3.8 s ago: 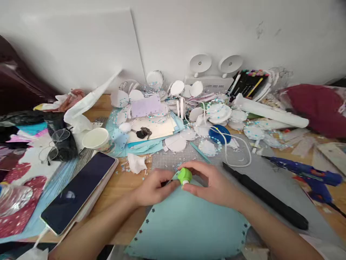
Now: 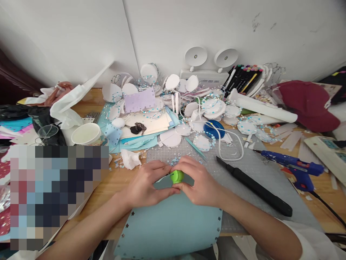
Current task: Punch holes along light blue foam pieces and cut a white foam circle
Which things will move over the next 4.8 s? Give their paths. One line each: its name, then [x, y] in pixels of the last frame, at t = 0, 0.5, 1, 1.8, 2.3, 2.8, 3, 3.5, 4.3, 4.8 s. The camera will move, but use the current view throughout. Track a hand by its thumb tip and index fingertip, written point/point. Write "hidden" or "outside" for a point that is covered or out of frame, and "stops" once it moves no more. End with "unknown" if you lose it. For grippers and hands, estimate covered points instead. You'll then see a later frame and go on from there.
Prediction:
light blue foam sheet with star holes: [170, 222] [168, 218] [167, 222] [166, 220] [161, 224] [162, 225] [158, 222] [155, 224] [151, 222] [149, 222]
left hand: [177, 191]/[178, 172] [167, 168]/[172, 170] [179, 186]/[176, 164] [162, 168]/[163, 170] [181, 185]/[178, 164] [182, 190]/[170, 172] [179, 197]/[167, 169] [182, 189]/[172, 175] [179, 197]/[168, 174] [179, 190]/[168, 176]
right hand: [176, 182]/[173, 177] [175, 182]/[174, 172] [174, 179]/[174, 176] [174, 180]/[174, 171] [176, 178]/[177, 176] [174, 180]/[177, 179] [175, 186]/[175, 178] [175, 184]/[179, 183] [176, 183]/[179, 179] [174, 185]/[177, 180]

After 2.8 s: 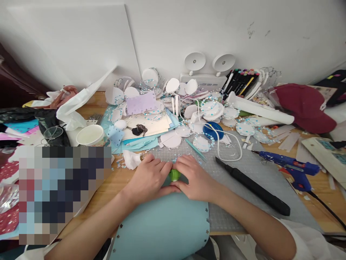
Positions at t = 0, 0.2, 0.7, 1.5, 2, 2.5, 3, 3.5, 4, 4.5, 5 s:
green craft hole punch: [175, 175] [178, 175] [176, 178] [178, 176] [176, 177] [178, 177] [178, 175] [181, 176] [181, 172] [185, 155] [193, 147]
light blue foam sheet with star holes: [162, 222] [158, 219] [156, 222] [152, 220] [150, 220] [150, 220] [150, 220] [149, 219] [150, 218] [150, 217] [151, 215]
left hand: [182, 189]/[170, 172] [179, 195]/[168, 169] [181, 188]/[172, 174] [179, 195]/[168, 173] [179, 189]/[169, 176] [181, 195]/[173, 171] [179, 186]/[174, 169] [183, 194]/[178, 167] [184, 188]/[178, 166] [174, 176]/[176, 177] [175, 183]/[179, 181]
right hand: [174, 180]/[177, 178] [175, 185]/[175, 177] [175, 183]/[179, 182] [176, 183]/[179, 179] [174, 184]/[177, 179] [177, 182]/[178, 179] [177, 180]/[178, 177] [179, 180]/[181, 178] [179, 181]/[182, 177] [188, 147]/[179, 159] [194, 144]/[188, 149]

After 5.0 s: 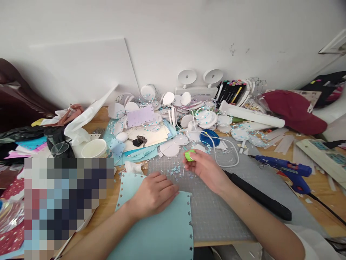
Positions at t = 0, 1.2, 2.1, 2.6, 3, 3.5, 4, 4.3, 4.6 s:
green craft hole punch: [190, 155] [185, 168] [176, 176] [176, 181] [176, 183] stops
light blue foam sheet with star holes: [154, 225] [155, 218] [153, 220] stops
teal tweezers: [190, 157] [190, 157] [190, 157] [190, 156] [204, 170] [201, 172] [199, 168] [206, 158] [200, 152]
left hand: [176, 192]/[179, 189] [170, 182]/[176, 176] [172, 187]/[171, 173] [171, 191]/[170, 178] [172, 190]/[171, 179] [174, 192]/[173, 179] stops
right hand: [190, 153]/[186, 157] [182, 173]/[174, 155] [185, 168]/[179, 165] [197, 160]/[194, 161] [196, 174]/[199, 171] [193, 179]/[195, 174] [194, 172]/[200, 172] [200, 160]/[204, 159] [198, 152]/[198, 150]

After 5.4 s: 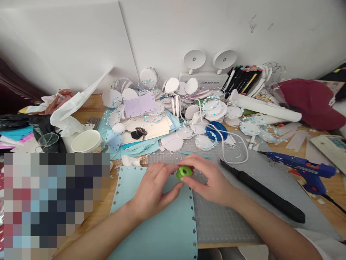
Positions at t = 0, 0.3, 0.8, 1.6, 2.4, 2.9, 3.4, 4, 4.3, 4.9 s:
green craft hole punch: [184, 172] [191, 149] [192, 147] stops
light blue foam sheet with star holes: [154, 220] [155, 220] [160, 243] [198, 254] [183, 236] [182, 237] [184, 241] [184, 239] [184, 239] [169, 239]
left hand: [178, 184]/[179, 170] [164, 173]/[171, 169] [165, 185]/[172, 181] [152, 223]/[155, 200] [162, 189]/[173, 187] [163, 202]/[169, 197] [177, 214]/[177, 191] [166, 226]/[166, 197] [161, 229]/[159, 198] [166, 211]/[163, 184]
right hand: [185, 178]/[179, 168] [192, 153]/[187, 147] [186, 182]/[183, 185] [202, 202]/[202, 207] [188, 189]/[183, 189] [191, 200]/[185, 197] [192, 205]/[182, 197] [204, 218]/[189, 197] [223, 217]/[207, 196] [227, 234]/[211, 210]

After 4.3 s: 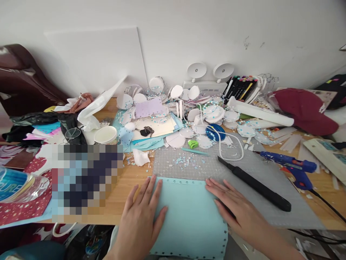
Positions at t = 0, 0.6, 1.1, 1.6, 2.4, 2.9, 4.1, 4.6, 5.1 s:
light blue foam sheet with star holes: [184, 219] [170, 217] [162, 213] [166, 212] [163, 212] [161, 217] [166, 214] stops
black utility knife: [256, 185] [256, 185] [247, 179] [237, 202] [221, 181] [223, 189] [196, 175] [194, 175] [189, 171]
left hand: [164, 207]/[164, 182] [169, 193]/[167, 172] [200, 221]/[198, 189] [200, 220]/[195, 183] [200, 221]/[193, 184] [186, 226]/[177, 182] [181, 223]/[180, 187] [175, 216]/[177, 186] [172, 216]/[178, 193]
right hand: [217, 203]/[205, 184] [220, 216]/[207, 195] [244, 182]/[244, 170] [248, 211]/[231, 194] [229, 184]/[212, 177] [226, 194]/[210, 185] [196, 181]/[184, 173] [196, 178]/[183, 170] [191, 174]/[178, 167]

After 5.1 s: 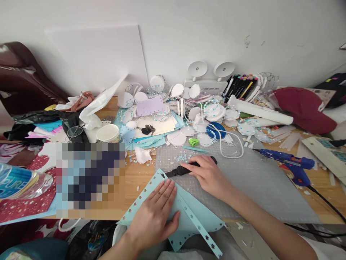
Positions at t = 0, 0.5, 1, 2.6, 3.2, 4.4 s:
green craft hole punch: [194, 142] [194, 142] [194, 142] [194, 142] [191, 139] [200, 134]
light blue foam sheet with star holes: [168, 210] [168, 210] [168, 210] [185, 222] [182, 201] [180, 194]
black utility knife: [190, 168] [189, 166] [178, 164] [263, 179] stops
right hand: [192, 171]/[179, 165] [193, 168]/[179, 164] [181, 168]/[171, 160] [215, 202]/[220, 209] [195, 140]/[187, 137] [200, 137]/[199, 129]

